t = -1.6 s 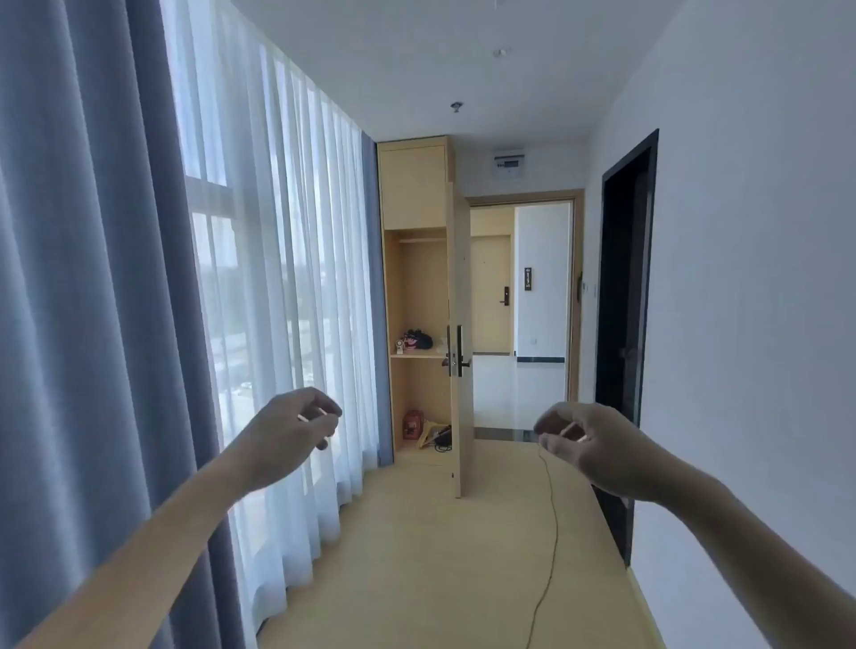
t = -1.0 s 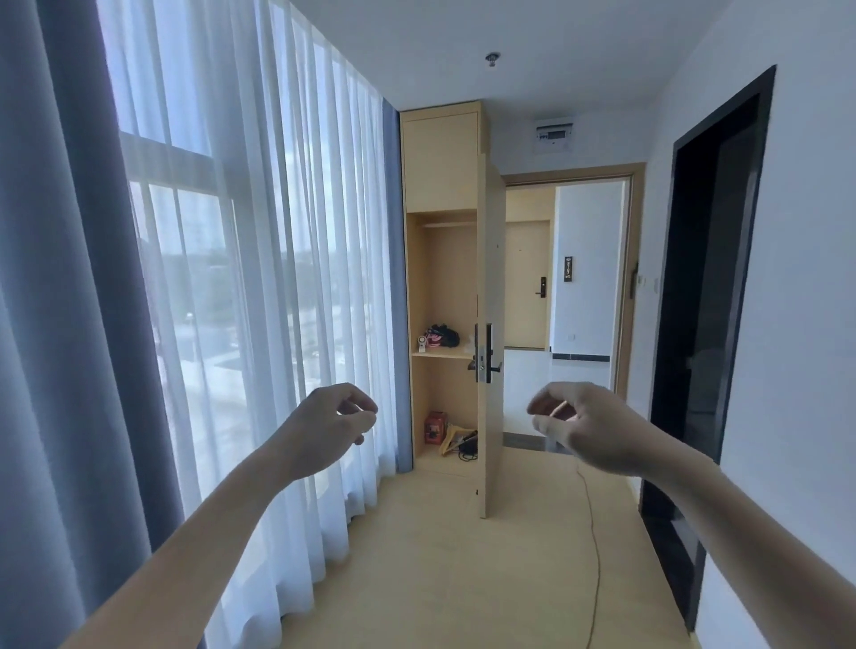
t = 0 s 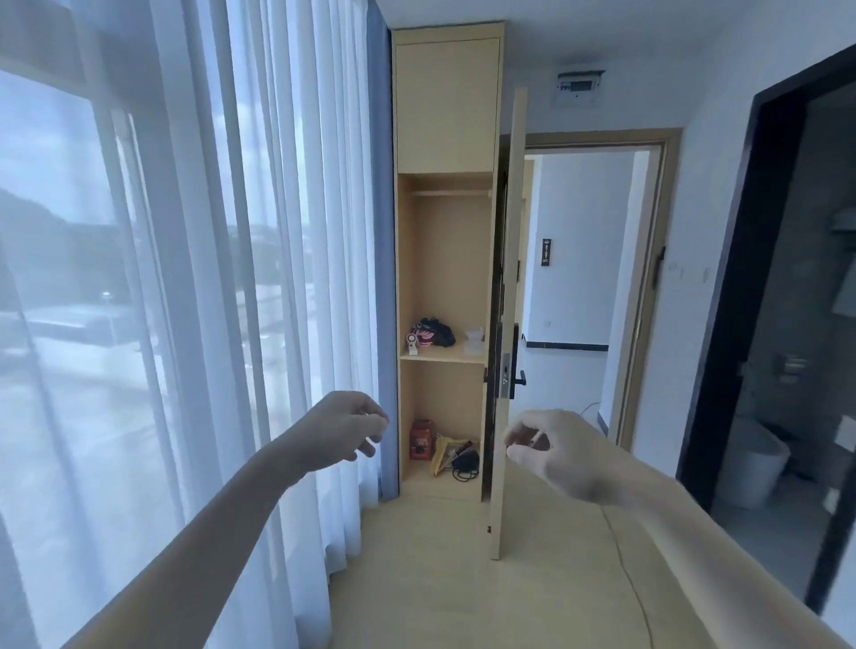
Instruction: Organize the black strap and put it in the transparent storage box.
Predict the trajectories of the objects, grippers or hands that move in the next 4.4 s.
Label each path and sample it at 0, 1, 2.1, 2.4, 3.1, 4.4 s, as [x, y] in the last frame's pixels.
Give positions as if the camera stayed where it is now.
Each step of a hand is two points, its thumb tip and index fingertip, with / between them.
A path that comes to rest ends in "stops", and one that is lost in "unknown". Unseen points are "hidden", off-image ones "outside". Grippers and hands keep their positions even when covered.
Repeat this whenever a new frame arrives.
left hand: [377, 421]/[385, 428] [431, 346]/[435, 347] [431, 323]/[434, 323] [429, 311]/[432, 311] [438, 315]/[441, 314] [427, 327]/[431, 326]
right hand: [508, 448]/[506, 454] [492, 352]/[490, 354] [466, 326]/[464, 327] [457, 316]/[456, 317] [456, 313]/[455, 315] [448, 328]/[447, 330]

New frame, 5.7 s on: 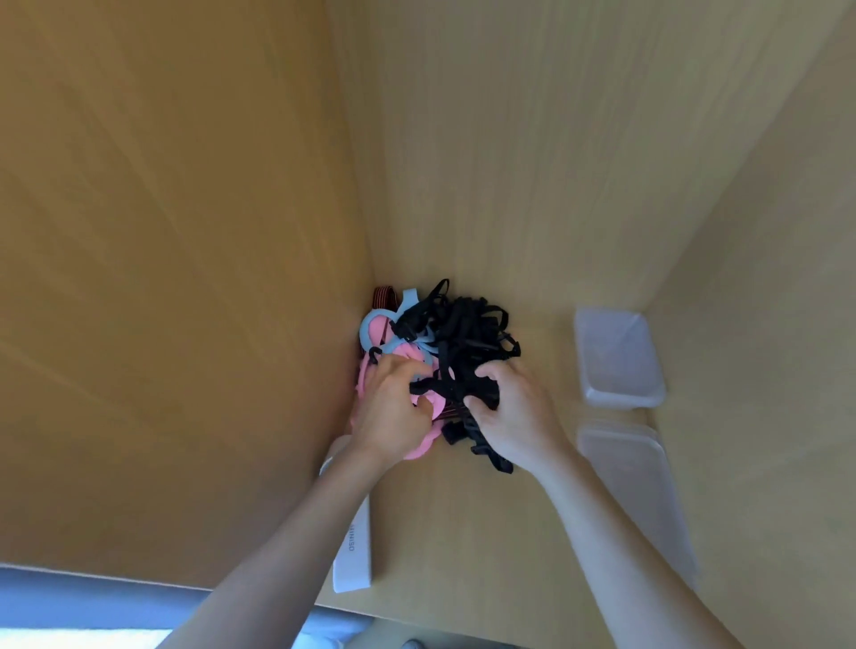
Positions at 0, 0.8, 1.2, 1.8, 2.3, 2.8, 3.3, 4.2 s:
black strap with hooks and buckles: [455, 385] [458, 368] [451, 296] [522, 205] [547, 233] [538, 302] [527, 361] [513, 524]
left hand: [415, 397]/[428, 370] [406, 375]/[421, 373] [408, 293]/[431, 291] [414, 252]/[421, 259] [546, 305]/[522, 288] [523, 348]/[513, 371] [502, 422]/[497, 404] [452, 523]/[455, 494]
right hand: [469, 396]/[475, 373] [481, 373]/[470, 380] [445, 338]/[446, 283] [499, 218]/[512, 219] [530, 180]/[524, 143] [549, 228]/[556, 179] [578, 266]/[574, 253] [554, 518]/[565, 521]

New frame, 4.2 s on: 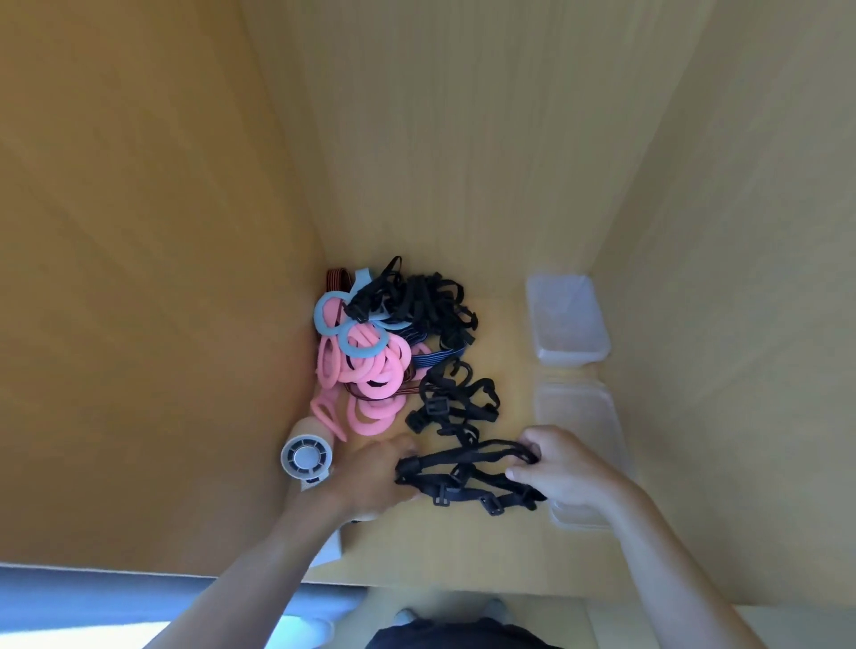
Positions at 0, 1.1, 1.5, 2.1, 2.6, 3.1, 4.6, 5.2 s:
black strap with hooks and buckles: [468, 479] [471, 479] [466, 501] stops
black strap with hooks and buckles: [455, 401] [485, 393] [506, 368] [489, 400] [468, 370] [481, 343] [459, 402] [455, 479]
left hand: [417, 487]/[418, 461] [417, 469]/[427, 447] [406, 394]/[418, 388] [446, 381]/[455, 371] [416, 297]/[419, 326] [450, 281]/[452, 312] [332, 366]/[340, 385] [376, 458]/[355, 483]
right hand: [510, 471]/[521, 472] [494, 371]/[491, 369] [527, 356]/[515, 345] [506, 376]/[492, 368] [498, 376]/[489, 354] [464, 369]/[478, 321] [542, 396]/[548, 424] [517, 463]/[530, 479]

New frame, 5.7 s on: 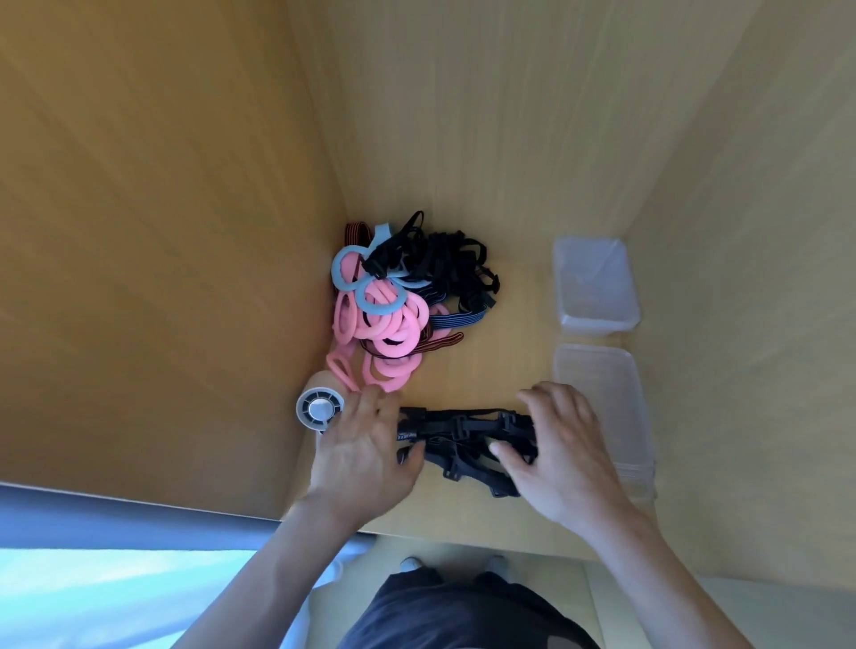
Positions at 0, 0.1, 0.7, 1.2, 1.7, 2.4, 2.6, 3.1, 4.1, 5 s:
black strap with hooks and buckles: [464, 431] [455, 433] [485, 426] stops
thin black multi-strand hooked strap: hidden hidden hidden hidden [414, 248] [455, 227] [467, 192] [504, 198] [478, 325] [448, 259]
black multi-strand hooked strap: hidden hidden hidden hidden [444, 208] [479, 201] [488, 171] [539, 183] [621, 353] [606, 272]
left hand: [418, 443]/[396, 405] [440, 464]/[423, 407] [450, 446]/[428, 418] [456, 449]/[442, 420] [457, 455]/[447, 416] [455, 453]/[446, 421] [455, 453]/[446, 419] [437, 407]/[416, 361] [395, 281]/[409, 285] [440, 174]/[470, 134]
right hand: [492, 438]/[518, 389] [460, 456]/[487, 389] [469, 463]/[486, 412] [494, 353]/[488, 330] [412, 260]/[445, 234] [477, 197]/[475, 190] [495, 153]/[492, 143] [528, 127]/[519, 119] [535, 298]/[544, 299] [459, 332]/[464, 343]

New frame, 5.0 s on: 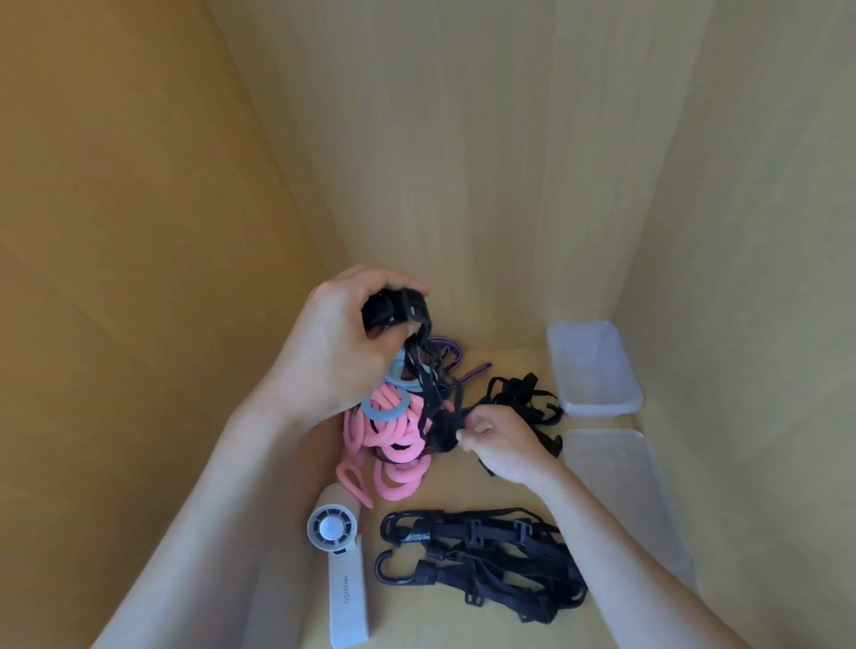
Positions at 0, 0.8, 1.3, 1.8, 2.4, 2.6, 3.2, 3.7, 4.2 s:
thin black multi-strand hooked strap: [431, 375] [452, 394] [468, 404] [431, 415] [416, 376] [423, 383] [480, 369] [478, 403] [459, 465]
left hand: [407, 321]/[425, 291] [376, 374]/[391, 367] [399, 365]/[405, 371] [382, 304]/[388, 302] [363, 292]/[369, 291] [364, 309]/[366, 309] [355, 378]/[359, 373] [427, 379]/[397, 429] [490, 429]/[496, 463]
right hand: [455, 432]/[462, 442] [529, 368]/[522, 371] [538, 375]/[545, 380] [495, 433]/[485, 436] [517, 458]/[510, 444] [535, 454]/[522, 434] [630, 374]/[647, 371] [616, 400]/[602, 403] [508, 444]/[485, 452]

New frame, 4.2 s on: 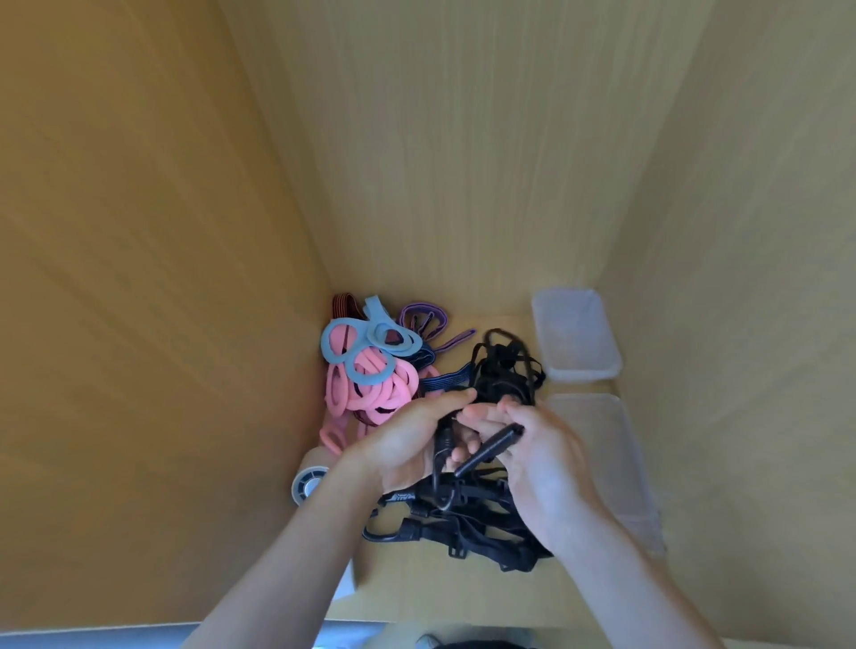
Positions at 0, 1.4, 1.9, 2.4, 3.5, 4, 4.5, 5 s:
thin black multi-strand hooked strap: [475, 422] [426, 435] [447, 489] [459, 514] stops
black multi-strand hooked strap: [508, 364] [508, 364] [508, 364] [508, 364] [497, 381] [455, 373] [453, 405] [459, 413]
left hand: [481, 393]/[486, 426] [412, 444]/[429, 475] [412, 478]/[422, 468] [453, 538]/[435, 451] [423, 527]/[427, 433] [410, 367]/[441, 362] [432, 402]/[428, 408] [420, 405]/[429, 423]
right hand: [500, 408]/[475, 416] [497, 448]/[486, 444] [488, 510]/[490, 470] [457, 553]/[472, 462] [494, 405]/[488, 388] [511, 375]/[496, 357] [511, 391]/[516, 390] [494, 402]/[486, 388]

